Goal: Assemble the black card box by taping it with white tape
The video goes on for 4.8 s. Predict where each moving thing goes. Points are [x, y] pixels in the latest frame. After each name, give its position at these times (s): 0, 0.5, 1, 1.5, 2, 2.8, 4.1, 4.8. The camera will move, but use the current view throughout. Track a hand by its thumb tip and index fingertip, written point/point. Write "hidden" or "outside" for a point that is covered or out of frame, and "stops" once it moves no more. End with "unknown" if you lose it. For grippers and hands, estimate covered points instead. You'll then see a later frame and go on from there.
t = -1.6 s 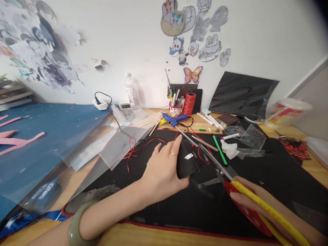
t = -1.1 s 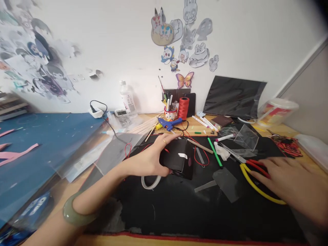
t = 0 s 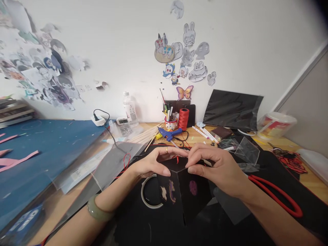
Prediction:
black card box with red cord loop: [183, 189] [180, 174] [178, 159] [188, 180] [191, 191] [196, 189] [194, 155] [186, 153]
left hand: [171, 177]/[187, 156] [167, 182]/[183, 141] [176, 180]/[178, 130] [183, 199]/[191, 143] [185, 218]/[201, 158] [197, 214]/[200, 155] [191, 177]/[179, 127] [188, 166]/[180, 133]
right hand: [185, 168]/[189, 171] [192, 179]/[186, 159] [195, 162]/[190, 149] [187, 167]/[180, 160] [187, 172]/[183, 168] [191, 164]/[190, 166] [195, 173]/[195, 141] [198, 156]/[197, 158]

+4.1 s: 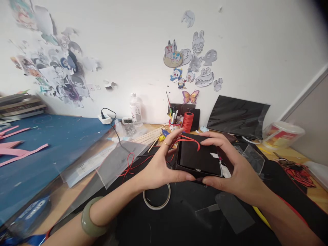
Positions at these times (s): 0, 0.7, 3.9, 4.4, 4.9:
black card box with red cord loop: [199, 159] [190, 157] [175, 176] stops
roll of white tape: [156, 193] [156, 193] outside outside outside
left hand: [196, 180]/[185, 130] [192, 170]/[186, 136] outside/[198, 245] outside outside/[189, 245]
right hand: [200, 176]/[201, 144] [203, 160]/[202, 162] [184, 240]/[186, 238] [197, 231]/[194, 234] [201, 223]/[194, 223]

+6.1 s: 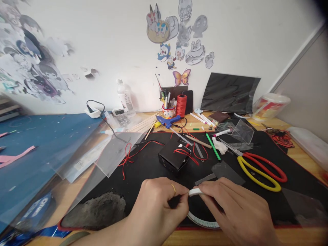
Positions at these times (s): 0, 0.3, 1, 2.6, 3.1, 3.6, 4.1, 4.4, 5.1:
black card box with red cord loop: [174, 156] [174, 156] [174, 156] [192, 175] [195, 174] [195, 174] [194, 176] stops
roll of white tape: [204, 209] [205, 218] [224, 210] [256, 224] [255, 226] [254, 228] [273, 235] [255, 219] [255, 235]
left hand: [183, 196]/[192, 199] [188, 184]/[199, 183] [200, 188]/[212, 188] [199, 200]/[185, 159] [203, 216]/[199, 227] [196, 188]/[207, 186] [195, 194]/[197, 184] [191, 189]/[197, 184] [193, 190]/[199, 182]
right hand: [207, 191]/[200, 193] [203, 184]/[203, 191] [194, 194]/[199, 201] [237, 199]/[229, 197] unknown

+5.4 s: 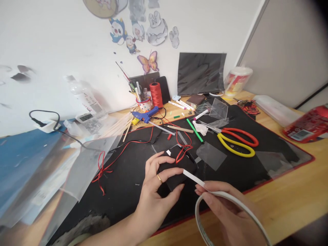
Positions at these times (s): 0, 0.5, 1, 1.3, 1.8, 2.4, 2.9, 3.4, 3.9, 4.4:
black card box with red cord loop: [178, 169] [178, 169] [177, 169] [176, 170] [182, 169] [184, 169] [185, 171] [186, 171] stops
roll of white tape: [232, 226] [220, 228] [228, 227] [232, 226] [246, 218] [242, 205] [250, 214] [241, 225] [228, 224] [227, 223]
left hand: [178, 182]/[184, 173] [179, 182]/[182, 171] [177, 182]/[183, 173] [178, 182]/[181, 167] [189, 179]/[182, 155] [189, 179]/[197, 156] [192, 180]/[197, 157] [190, 183]/[194, 151] [197, 179]/[193, 151] [193, 169]/[192, 153]
right hand: [202, 192]/[205, 189] [198, 199]/[198, 195] [205, 195]/[206, 191] [206, 193]/[208, 189] [215, 181]/[215, 176] [215, 169]/[216, 166] [220, 176]/[221, 173] [217, 195]/[217, 191] [210, 196]/[211, 191] [211, 196]/[210, 192]

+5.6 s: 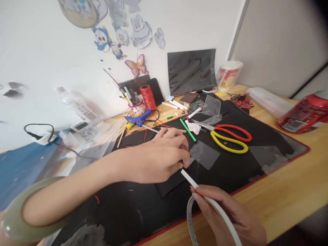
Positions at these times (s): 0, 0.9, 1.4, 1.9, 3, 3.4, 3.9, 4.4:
black card box with red cord loop: [172, 179] [173, 178] [167, 181] [166, 197] [165, 195] [165, 195] [166, 198] [167, 191]
roll of white tape: [214, 226] [245, 220] [270, 209] [262, 199] [252, 200] [253, 200] [252, 201] [251, 204]
left hand: [180, 162]/[187, 171] [183, 182]/[190, 172] [178, 167]/[175, 164] [177, 172]/[188, 173] [181, 174]/[191, 172] [184, 176]/[191, 172] [186, 174]/[189, 177] [183, 167]/[190, 173]
right hand: [196, 197]/[195, 194] [212, 182]/[213, 181] [214, 172]/[216, 163] [198, 170]/[199, 171] [196, 168]/[199, 171] [197, 167]/[200, 170] [198, 169]/[200, 171] [195, 169]/[197, 172]

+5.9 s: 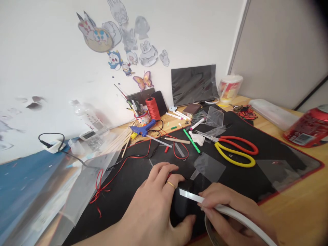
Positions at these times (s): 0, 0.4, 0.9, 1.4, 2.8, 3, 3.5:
black card box with red cord loop: [182, 200] [182, 200] [181, 199] [182, 200] [177, 205] stops
roll of white tape: [238, 231] [238, 230] [236, 232] [233, 232] [221, 239] [221, 239] [217, 240]
left hand: [186, 214]/[187, 185] [184, 211]/[186, 186] [185, 206]/[187, 189] [183, 207]/[188, 190] [174, 209]/[184, 197] stops
right hand: [206, 204]/[209, 213] [207, 202]/[210, 211] [202, 201]/[204, 209] [200, 198]/[200, 206] [186, 207]/[190, 216] [186, 206]/[189, 215] [185, 209]/[186, 218]

